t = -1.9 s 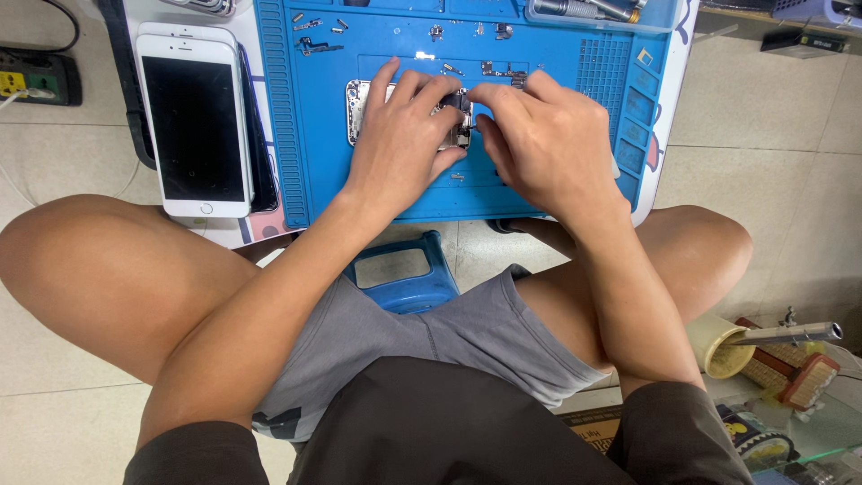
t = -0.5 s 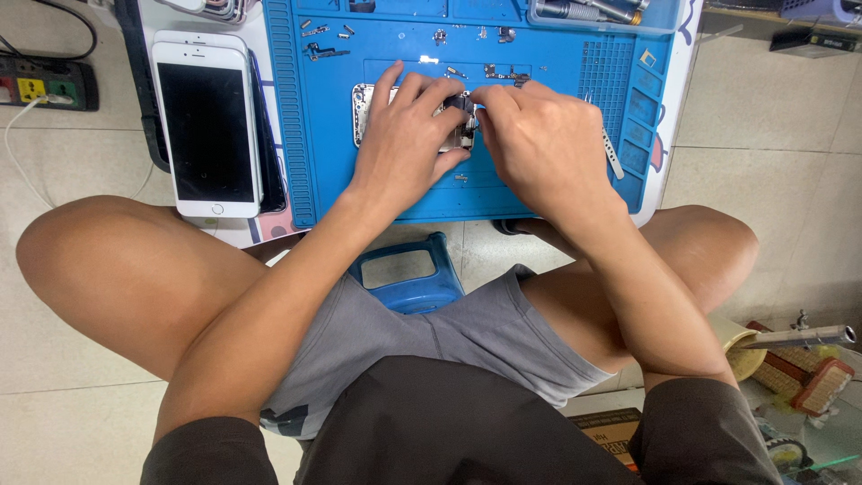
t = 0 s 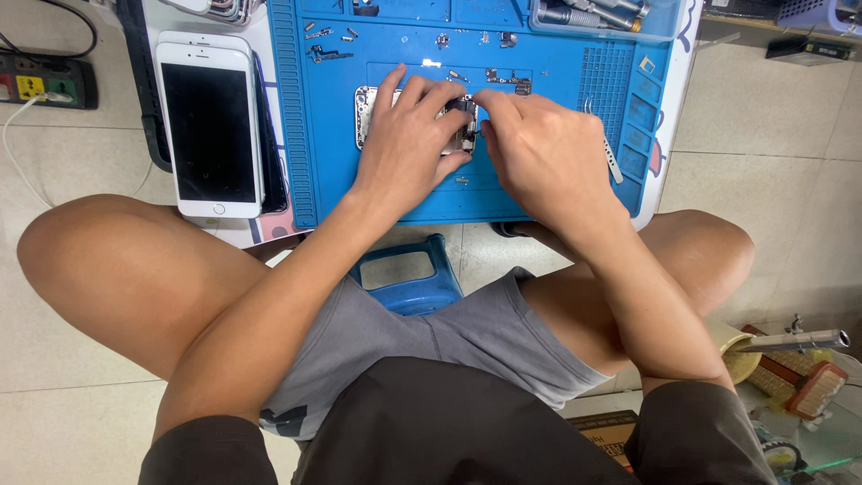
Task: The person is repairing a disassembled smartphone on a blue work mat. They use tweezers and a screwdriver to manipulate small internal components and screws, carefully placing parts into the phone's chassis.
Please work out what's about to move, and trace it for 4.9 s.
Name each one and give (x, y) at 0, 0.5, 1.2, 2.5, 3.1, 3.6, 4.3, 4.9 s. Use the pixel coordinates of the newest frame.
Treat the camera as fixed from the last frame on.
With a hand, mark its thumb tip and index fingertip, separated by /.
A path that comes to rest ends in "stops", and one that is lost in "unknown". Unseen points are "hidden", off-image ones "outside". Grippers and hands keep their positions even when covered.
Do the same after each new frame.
light blue precision screwdriver: (481, 123) (487, 129) (611, 24) hidden hidden hidden hidden hidden
small silver metal bracket: (462, 179) (462, 179) (462, 179) (462, 179) (462, 179) (470, 166) (482, 148) (478, 135)
left hand: (467, 154)/(465, 118) (468, 157)/(468, 113) (471, 157)/(470, 105) (468, 141)/(464, 136) (457, 128)/(464, 121) (453, 123)/(453, 119) (478, 147)/(475, 155) (477, 137)/(479, 135)
right hand: (496, 119)/(488, 103) (498, 113)/(490, 83) (620, 27)/(612, 7) (616, 47)/(609, 49) (493, 178)/(491, 173) (468, 178)/(478, 179) (487, 149)/(496, 150) (483, 139)/(482, 132)

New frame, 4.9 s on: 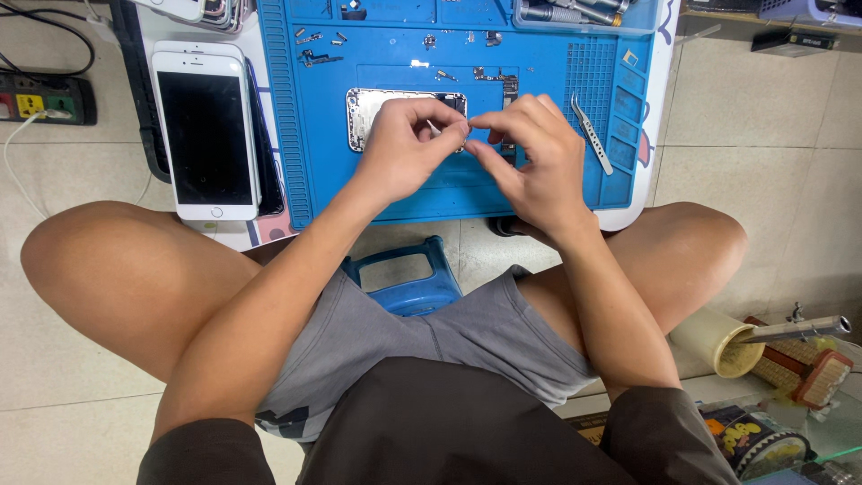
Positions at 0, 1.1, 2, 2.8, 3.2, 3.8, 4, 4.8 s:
left hand: (465, 134)/(468, 131) (443, 125)/(444, 120) (457, 123)/(444, 124) (455, 120)/(445, 123) (455, 120)/(445, 121) (455, 120)/(445, 124) (452, 119)/(445, 124) (455, 157)/(455, 150)
right hand: (470, 133)/(469, 127) (459, 130)/(457, 121) (464, 124)/(460, 114) (461, 123)/(460, 120) (463, 122)/(459, 121) (462, 123)/(459, 119) (486, 101)/(481, 99) outside

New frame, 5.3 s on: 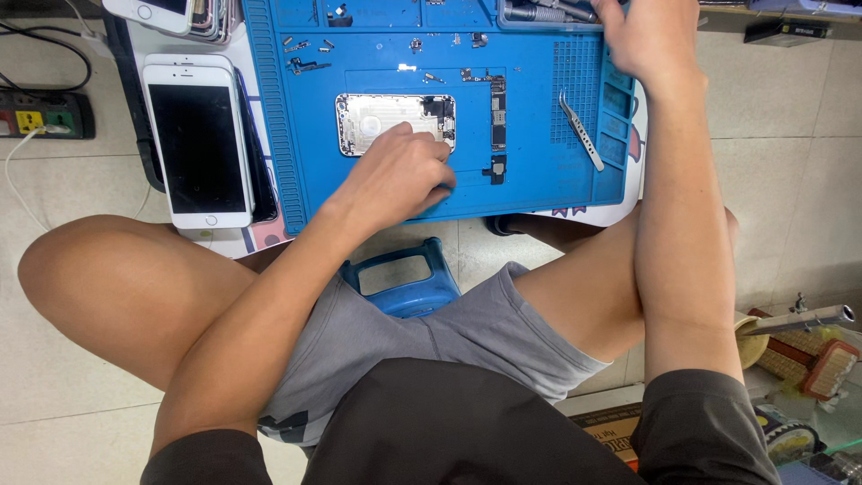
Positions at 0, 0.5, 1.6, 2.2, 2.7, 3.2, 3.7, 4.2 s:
light blue precision screwdriver: hidden hidden (558, 94) (500, 132) (495, 132) (500, 132) (527, 117) (514, 94)
left hand: (447, 188)/(443, 189) (436, 178)/(436, 184) (424, 82)/(437, 88) (423, 92)/(441, 91) (423, 93)/(440, 94) (426, 95)/(444, 96) (407, 81)/(444, 81) (432, 162)/(432, 125)

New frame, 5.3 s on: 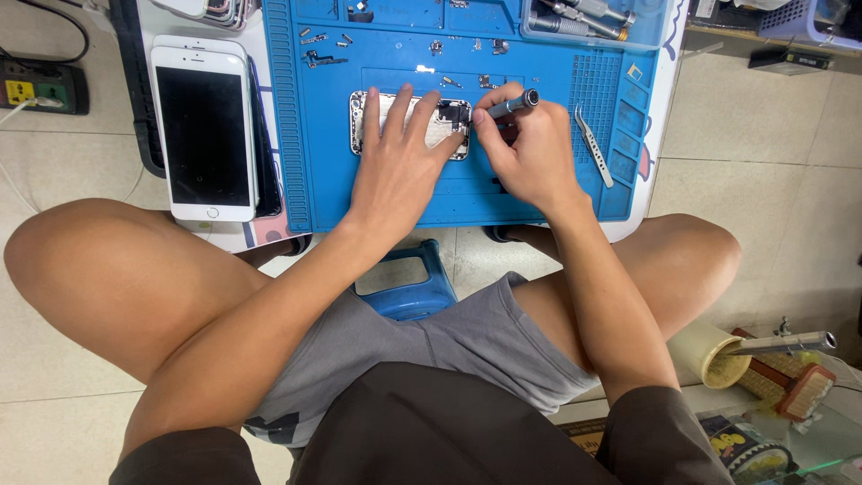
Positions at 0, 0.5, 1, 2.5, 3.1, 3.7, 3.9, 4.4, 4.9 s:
light blue precision screwdriver: (504, 109) (496, 116) (490, 105) (477, 113) (473, 114) (471, 115) (473, 114) (471, 112) (477, 119)
right hand: (480, 111)/(480, 116) (471, 113)/(473, 116) (464, 109)/(485, 87) (476, 90)/(481, 84) (491, 111)/(476, 93) (482, 113)/(475, 110) (480, 106)/(486, 112) (481, 104)/(483, 107) (486, 110)/(478, 95)

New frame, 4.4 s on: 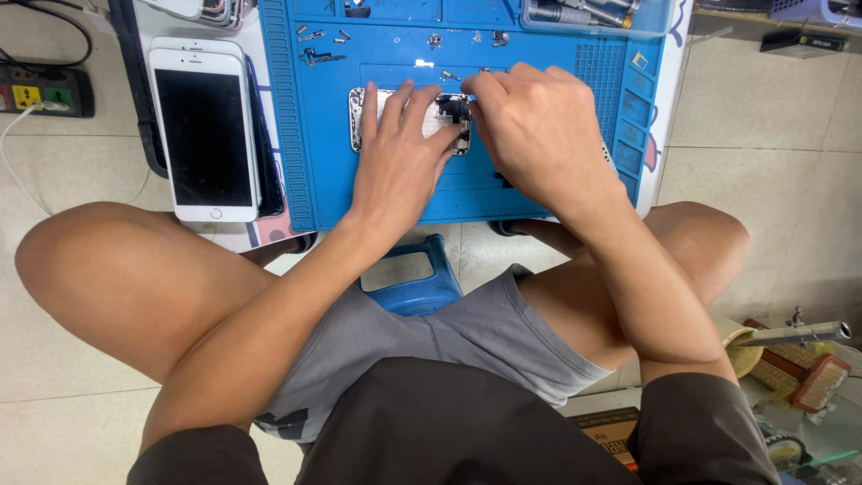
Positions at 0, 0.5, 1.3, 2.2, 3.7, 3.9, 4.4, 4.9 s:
light blue precision screwdriver: (473, 105) (479, 112) (493, 115) (528, 121) stops
left hand: (449, 147)/(456, 130) (450, 148)/(457, 134) (449, 148)/(455, 131) (449, 149)/(460, 130) (439, 170)/(438, 181) (436, 169)/(434, 179) (451, 171)/(447, 185) (451, 171)/(448, 176)
right hand: (483, 96)/(485, 99) (488, 102)/(480, 87) (489, 109)/(483, 78) (508, 118)/(520, 109) (510, 118)/(520, 110) (509, 118)/(519, 110) (508, 117)/(518, 106) (500, 120)/(509, 121)

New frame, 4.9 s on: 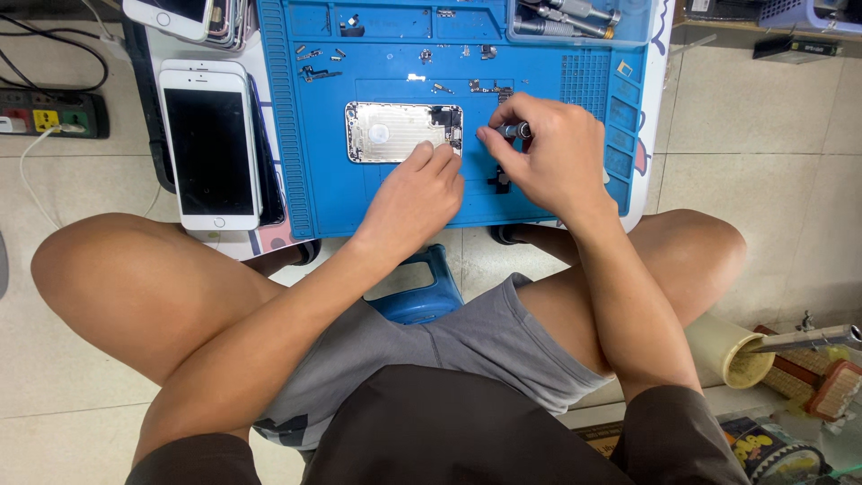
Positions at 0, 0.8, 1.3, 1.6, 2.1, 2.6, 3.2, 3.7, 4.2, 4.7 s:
light blue precision screwdriver: (510, 131) (516, 132) (547, 111) (543, 140) (510, 175) (505, 176) (517, 169) (519, 163) stops
left hand: (443, 178)/(441, 183) (454, 178)/(446, 179) (412, 104)/(421, 109) (429, 102)/(439, 108) (437, 111)/(450, 118) (438, 117)/(451, 118) (435, 120)/(461, 108) (435, 120)/(460, 110) (438, 121)/(458, 109) (447, 125)/(458, 107)
right hand: (487, 127)/(495, 128) (489, 125)/(496, 128) (530, 92)/(531, 104) (517, 136)/(528, 125) (475, 151)/(489, 157) (471, 154)/(482, 159) (484, 148)/(496, 153) (487, 143)/(502, 144) stops

